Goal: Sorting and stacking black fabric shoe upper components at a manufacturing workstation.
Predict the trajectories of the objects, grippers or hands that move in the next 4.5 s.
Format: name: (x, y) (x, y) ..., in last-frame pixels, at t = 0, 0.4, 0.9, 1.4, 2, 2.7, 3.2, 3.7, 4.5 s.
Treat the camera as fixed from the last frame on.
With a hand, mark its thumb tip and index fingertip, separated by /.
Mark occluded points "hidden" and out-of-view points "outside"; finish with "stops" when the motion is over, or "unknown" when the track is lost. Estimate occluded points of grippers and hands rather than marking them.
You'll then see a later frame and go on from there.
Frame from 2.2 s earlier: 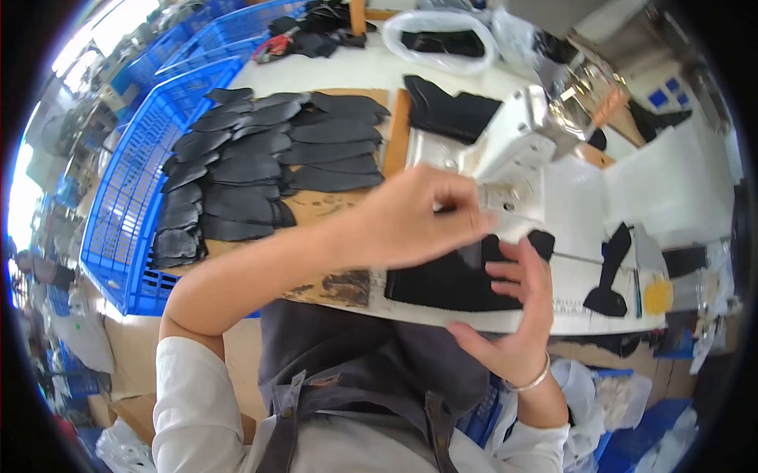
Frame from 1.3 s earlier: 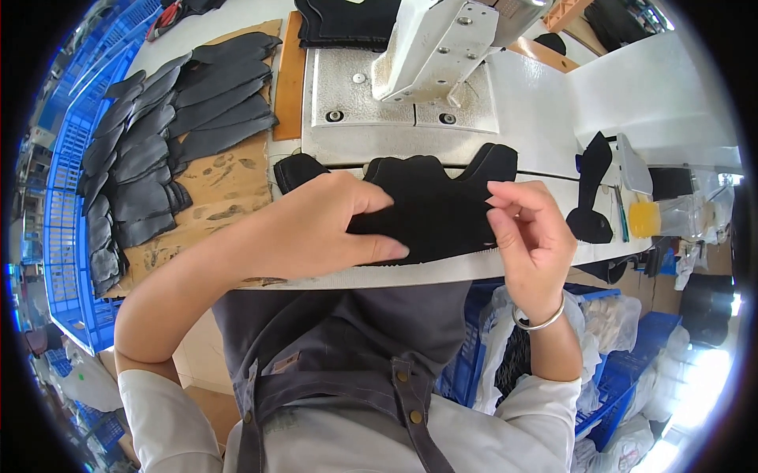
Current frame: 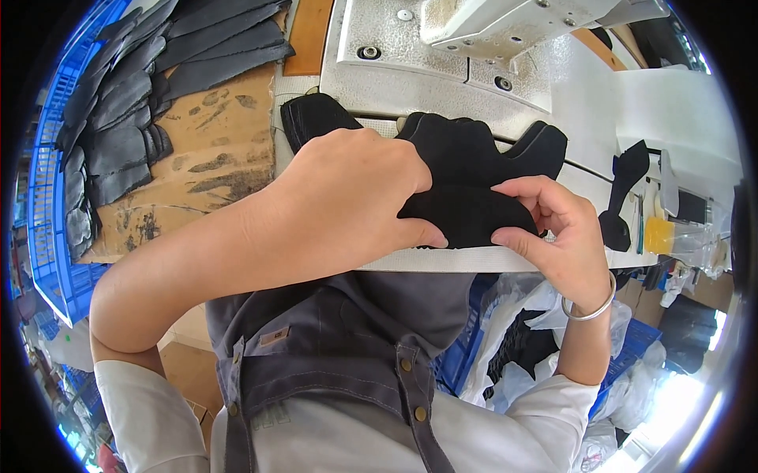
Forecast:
small curved black reinforcement piece: (448, 215) (448, 217) (431, 214) (427, 214) (465, 215) (482, 213) (469, 212) (480, 223) hidden
left hand: (435, 239)/(371, 201) (433, 243)/(378, 207) (398, 220)/(352, 202) (392, 232)/(363, 205) (415, 278)/(460, 193) (406, 279)/(475, 208) (406, 276)/(477, 231) (415, 293)/(473, 212) unknown
right hand: (495, 239)/(501, 195) (495, 237)/(501, 193) (461, 240)/(502, 188) (465, 244)/(504, 187) (513, 215)/(527, 222) (517, 216)/(528, 221) (514, 214)/(522, 222) (494, 259)/(509, 200) (466, 233)/(486, 168)

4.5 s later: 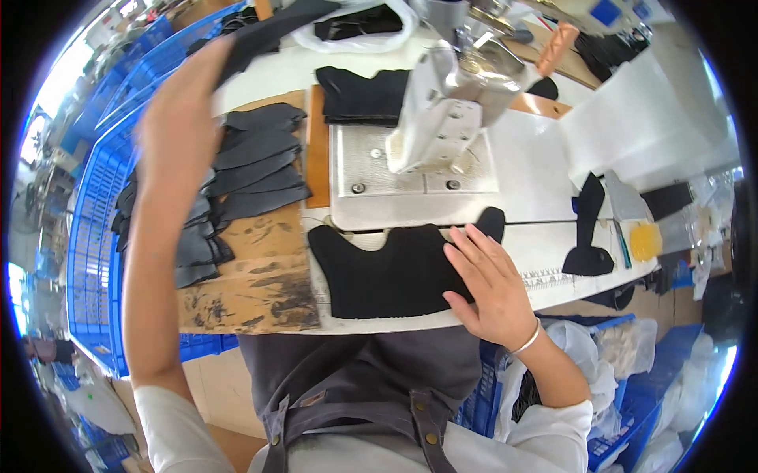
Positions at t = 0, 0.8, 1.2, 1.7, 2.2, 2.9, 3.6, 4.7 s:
black fabric shoe upper: (268, 32) (371, 95) stops
small curved black reinforcement piece: hidden (265, 120) (265, 120) (290, 128) (251, 133) (275, 117) (434, 280) (427, 297)
left hand: (198, 94)/(225, 39) (238, 131)/(244, 106) (299, 144)/(296, 122) (295, 147)/(293, 130) (224, 174)/(230, 149) (248, 119)/(253, 105) (411, 298)/(386, 289) (409, 310)/(373, 292)
right hand: (449, 297)/(451, 248) (465, 287)/(460, 251) (465, 288)/(461, 254) (459, 284)/(454, 251) (316, 206)/(311, 194) (256, 124)/(270, 113) (472, 289)/(478, 272) (451, 309)/(453, 276)

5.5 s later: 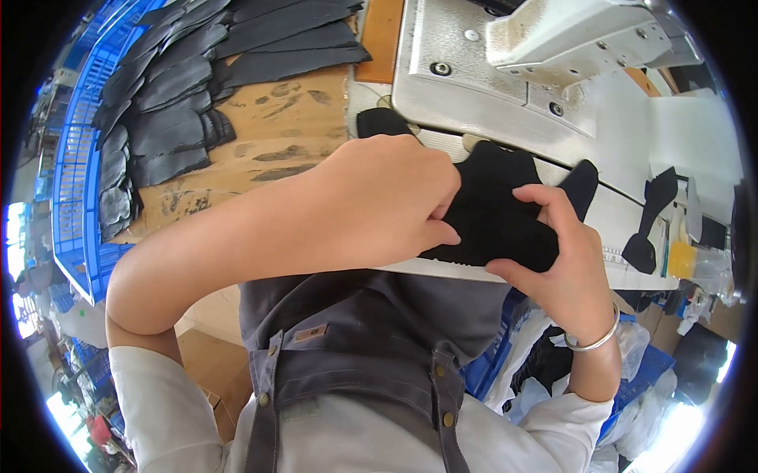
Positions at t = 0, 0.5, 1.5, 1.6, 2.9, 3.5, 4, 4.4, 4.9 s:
small curved black reinforcement piece: (474, 234) (493, 237) (504, 236) (504, 236) hidden hidden hidden hidden hidden
left hand: (444, 234)/(408, 216) (443, 264)/(480, 203) (448, 297)/(494, 251) (453, 300)/(496, 249) (432, 16)/outside (218, 17)/outside (187, 58)/(210, 24) (193, 56)/(217, 24) (195, 82)/(215, 50)
right hand: (500, 266)/(523, 196) (497, 265)/(522, 196) (539, 253)/(558, 227) (530, 259)/(553, 223) (548, 258)/(563, 246) (561, 348)/(576, 351) (557, 352)/(569, 355) (550, 353)/(561, 354) (550, 348)/(563, 347)

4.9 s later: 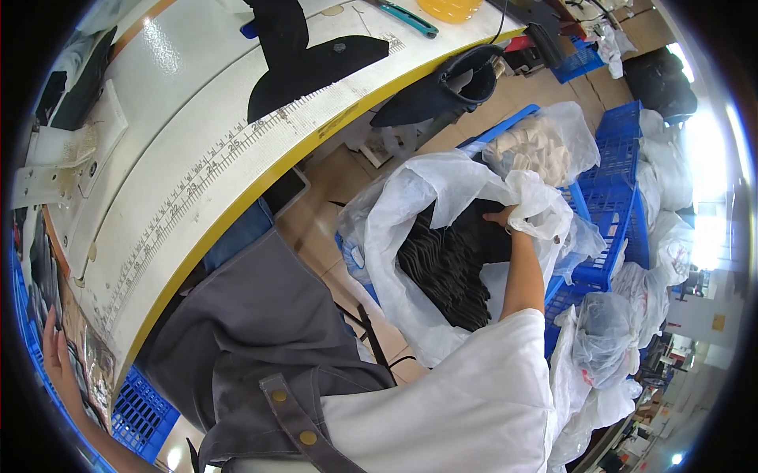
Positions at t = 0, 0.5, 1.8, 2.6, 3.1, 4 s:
black fabric shoe upper: (486, 231) (428, 300) (124, 242) (138, 270) (128, 273) hidden
thick stack of black shoe uppers: (443, 272) (443, 272) (462, 254) (473, 252) (628, 198) (103, 228)
left hand: (58, 335)/(51, 312) (198, 390)/(161, 325) (146, 299)/(110, 245) (185, 312)/(131, 250) (173, 337)/(115, 305) (162, 347)/(140, 337)
right hand: (494, 214)/(507, 200) (435, 302)/(453, 290) (439, 289)/(453, 249) (453, 277)/(469, 231) (533, 241)/(481, 138) (50, 242)/(123, 185)

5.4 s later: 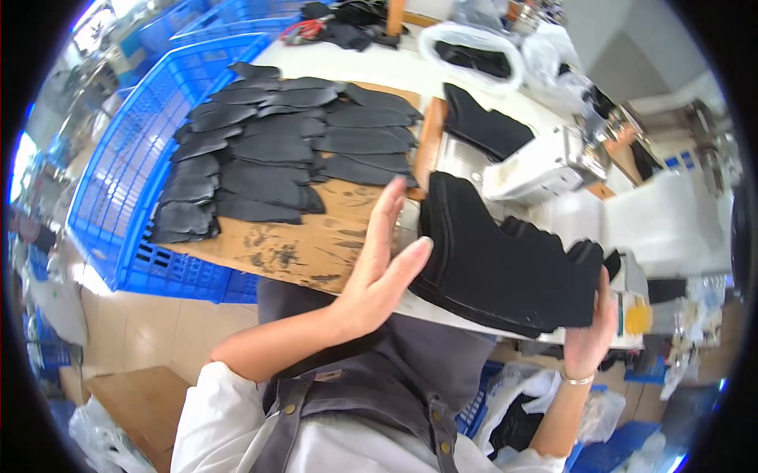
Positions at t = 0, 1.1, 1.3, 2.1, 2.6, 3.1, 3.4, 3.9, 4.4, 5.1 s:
small curved black reinforcement piece: (365, 141) (365, 144) (354, 136) (351, 142) (323, 104) (405, 67) (516, 184) (558, 379) (561, 278) (574, 242)
left hand: (422, 242)/(404, 191) (395, 133)/(384, 130) (378, 102)/(366, 110) (385, 113)/(373, 119) (340, 50)/(337, 58) (377, 18)/(385, 30) (417, 97)/(415, 107) (459, 318)/(537, 215) (537, 275)/(497, 256) (549, 275)/(525, 228)
right hand: (615, 302)/(598, 269) (610, 330)/(603, 316) (618, 333)/(612, 318) (431, 167)/(428, 152) (407, 170)/(401, 157) (400, 150)/(373, 117) (541, 229)/(530, 206) (583, 385)/(583, 371) (570, 282)/(561, 266) (591, 273)/(584, 250)

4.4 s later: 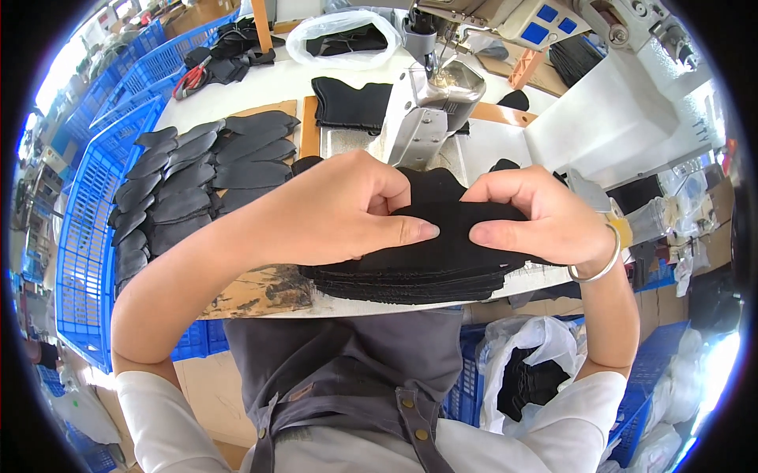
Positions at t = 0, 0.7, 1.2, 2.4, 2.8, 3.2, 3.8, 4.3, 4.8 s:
small curved black reinforcement piece: (459, 231) (462, 185) (474, 161) (434, 243) (431, 243) (433, 245) (418, 247) (414, 246) (437, 237)
left hand: (423, 239)/(365, 235) (433, 234)/(397, 193) (385, 388)/(434, 359) (422, 266)/(369, 242) (421, 265)/(366, 241) (422, 267)/(373, 239) (391, 253)/(353, 244) (377, 257)/(351, 233) (388, 313)/(426, 209)
right hand: (466, 233)/(458, 218) (493, 213)/(482, 190) (505, 173)/(480, 157) (453, 266)/(461, 230) (452, 263)/(454, 228) (451, 271)/(454, 229) (452, 270)/(459, 226) (450, 271)/(463, 229) (459, 243)/(480, 223)

